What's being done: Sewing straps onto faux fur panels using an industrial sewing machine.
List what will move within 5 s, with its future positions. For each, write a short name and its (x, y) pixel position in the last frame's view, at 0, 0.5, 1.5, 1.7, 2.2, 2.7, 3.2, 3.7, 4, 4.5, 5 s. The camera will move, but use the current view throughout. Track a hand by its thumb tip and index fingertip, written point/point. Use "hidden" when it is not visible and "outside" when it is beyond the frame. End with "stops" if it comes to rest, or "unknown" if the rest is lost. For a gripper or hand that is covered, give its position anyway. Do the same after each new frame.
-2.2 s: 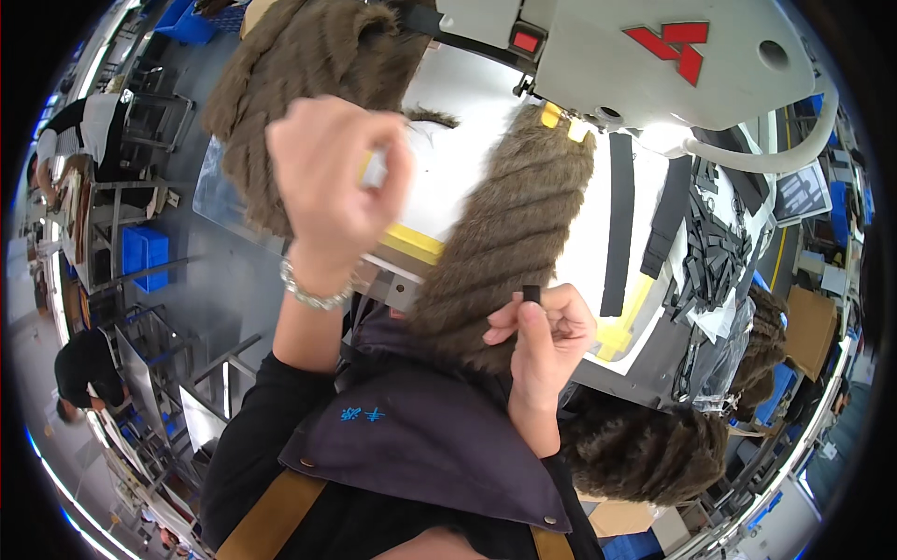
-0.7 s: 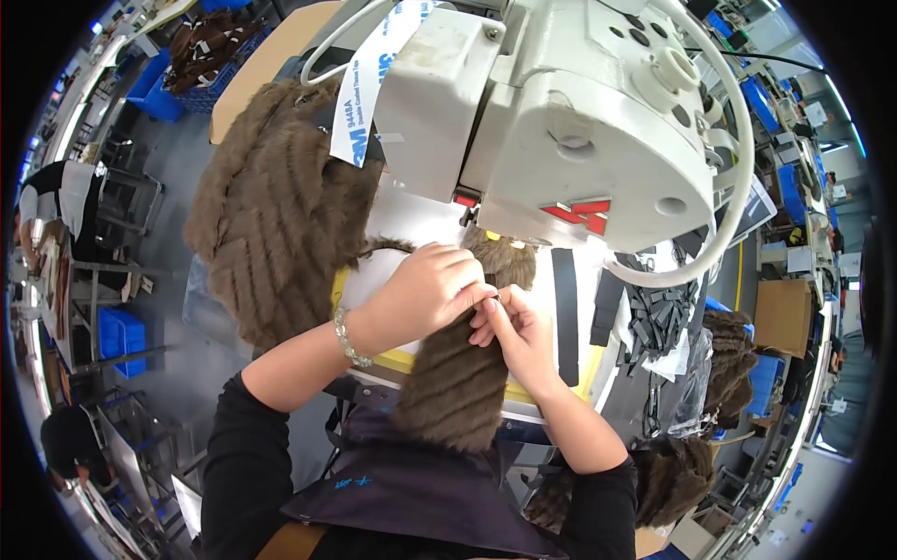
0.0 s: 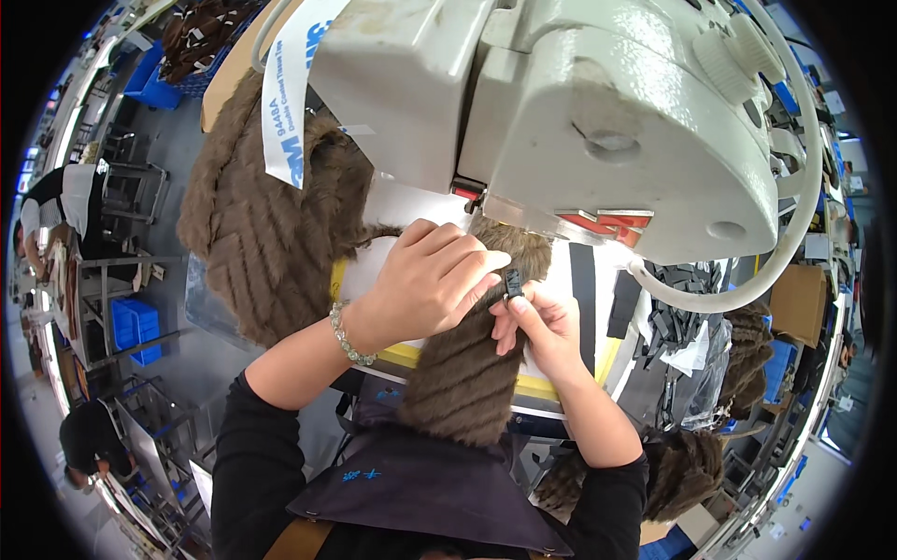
short black strap loop with metal ring: (513, 284) (511, 291) (518, 288) (520, 295) (518, 296) (515, 308) (506, 308) (507, 310) (503, 311) (506, 304) (502, 303)
left hand: (488, 274)/(499, 258) (492, 292)/(505, 276) (488, 301)/(487, 294) (489, 312)/(482, 302) (492, 306)/(470, 300) (500, 309)/(513, 294) (469, 246)/(462, 241) (490, 304)/(498, 295) (491, 302)/(494, 295) (493, 274)/(489, 259) (505, 305)/(495, 289)
right hand: (513, 300)/(498, 313) (506, 301)/(509, 322) (521, 293)/(509, 312) (525, 295)/(512, 313) (524, 301)/(513, 322) (516, 306)/(509, 327) (509, 311)/(505, 334) (511, 309)/(506, 332) (505, 313)/(503, 335) (512, 309)/(503, 331) (502, 304)/(492, 315)

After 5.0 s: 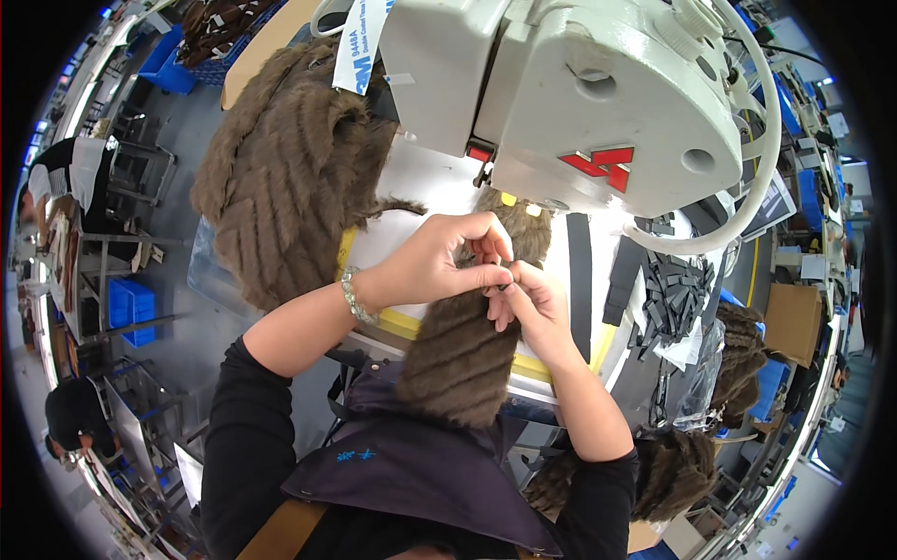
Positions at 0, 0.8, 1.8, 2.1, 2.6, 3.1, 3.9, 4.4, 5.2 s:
short black strap loop with metal ring: (503, 280) (488, 286) (521, 234) (516, 233) (515, 245) (508, 250) (500, 265) (499, 250) (523, 250)
left hand: (506, 280)/(497, 264) (502, 265)/(498, 258) (468, 260)/(469, 254) (483, 256)/(479, 253) (507, 276)/(483, 247) (508, 246)/(490, 240) (503, 259)/(502, 247) (496, 241)/(500, 228) (504, 253)/(493, 242)
right hand: (502, 283)/(492, 294) (483, 293)/(493, 279) (531, 252)/(532, 248) (523, 259)/(526, 250) (522, 251)/(530, 247) (516, 249)/(505, 240) (501, 261)/(503, 258) (492, 264)/(498, 258) (515, 261)/(522, 251)

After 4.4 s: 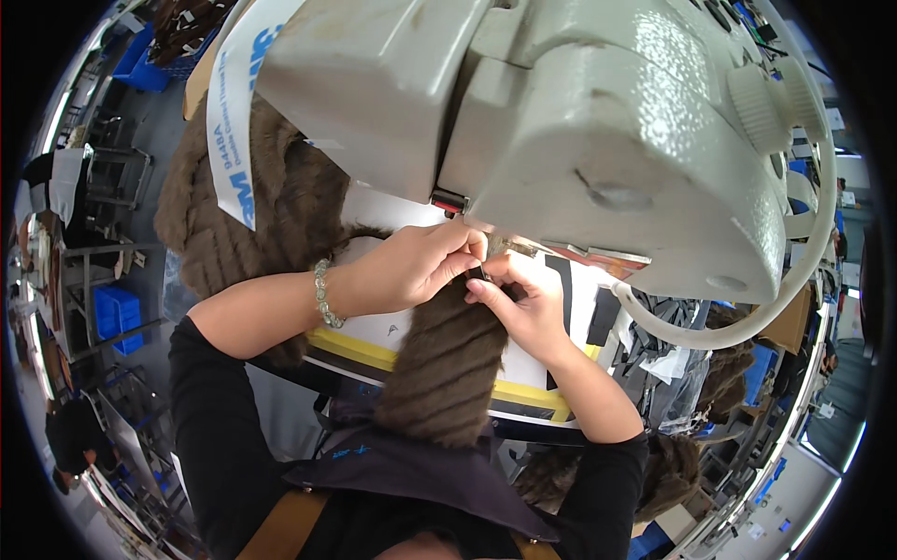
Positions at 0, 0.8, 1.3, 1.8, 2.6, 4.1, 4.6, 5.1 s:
short black strap loop with metal ring: (478, 273) (503, 275) (484, 237) (490, 238) (500, 241) (495, 236) (506, 239) (502, 234)
left hand: (474, 266)/(478, 252) (482, 278)/(471, 267) (467, 249)/(459, 238) (466, 247)/(474, 232) (464, 253)/(476, 239) (467, 241)/(463, 236) (462, 236)/(461, 231) (460, 237)/(464, 229)
right hand: (471, 286)/(477, 280) (495, 285)/(502, 274) (505, 257)/(501, 240) (503, 254)/(503, 238) (501, 253)/(502, 249) (501, 247)/(503, 239) (523, 243)/(530, 238) (513, 239)/(525, 253)

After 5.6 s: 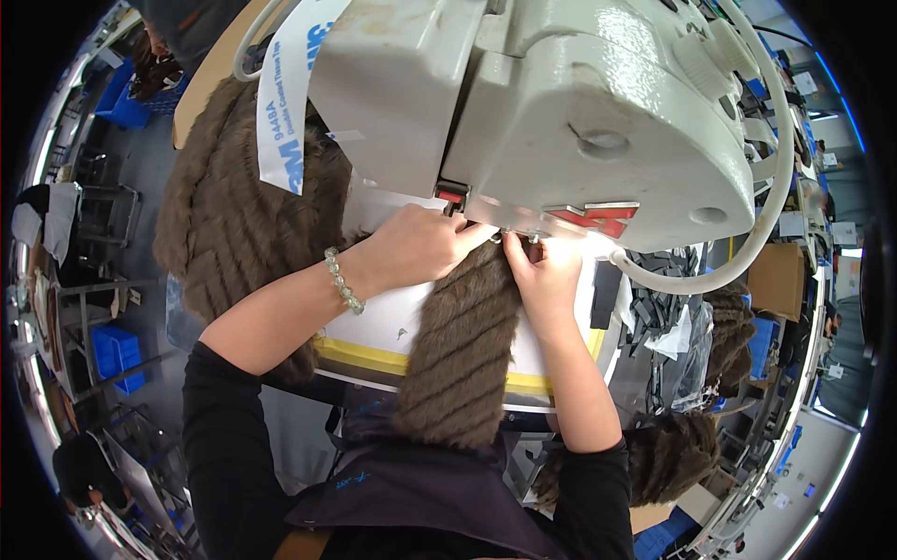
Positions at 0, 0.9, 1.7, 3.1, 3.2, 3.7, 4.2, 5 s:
left hand: (460, 245)/(489, 219) (462, 249)/(475, 227) (473, 248)/(469, 234) (474, 246)/(481, 228) (471, 246)/(480, 226) (472, 243)/(480, 228) (458, 240)/(462, 224) (444, 222)/(440, 218)
right hand: (507, 238)/(515, 235) (492, 257)/(497, 232) (492, 282)/(497, 244) (488, 283)/(497, 238) (488, 284)/(496, 239) (488, 283)/(496, 242) (486, 282)/(498, 237) (492, 272)/(499, 227)

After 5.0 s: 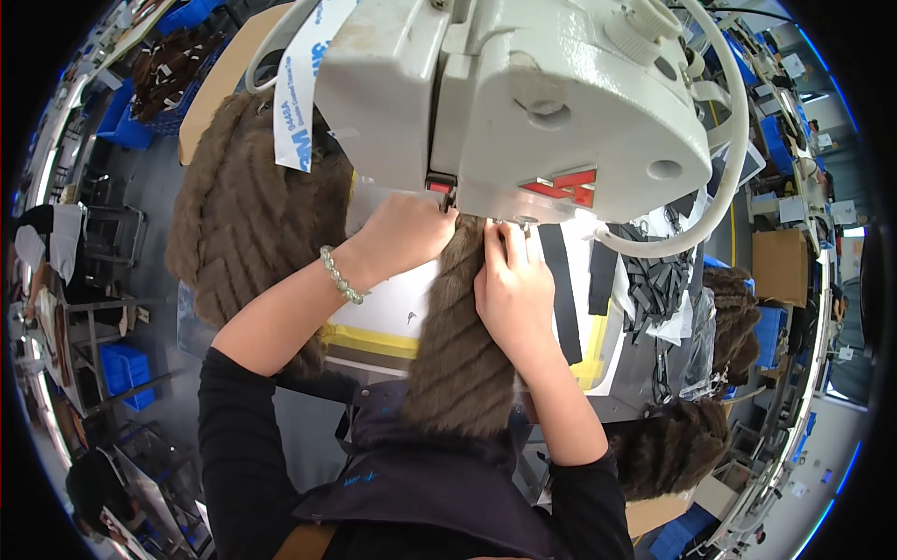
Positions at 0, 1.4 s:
narrow brown faux fur panel: (461, 329) (456, 374)
left hand: (442, 224)/(438, 221) (465, 381)/(464, 307)
right hand: (490, 270)/(495, 226) (494, 371)/(498, 318)

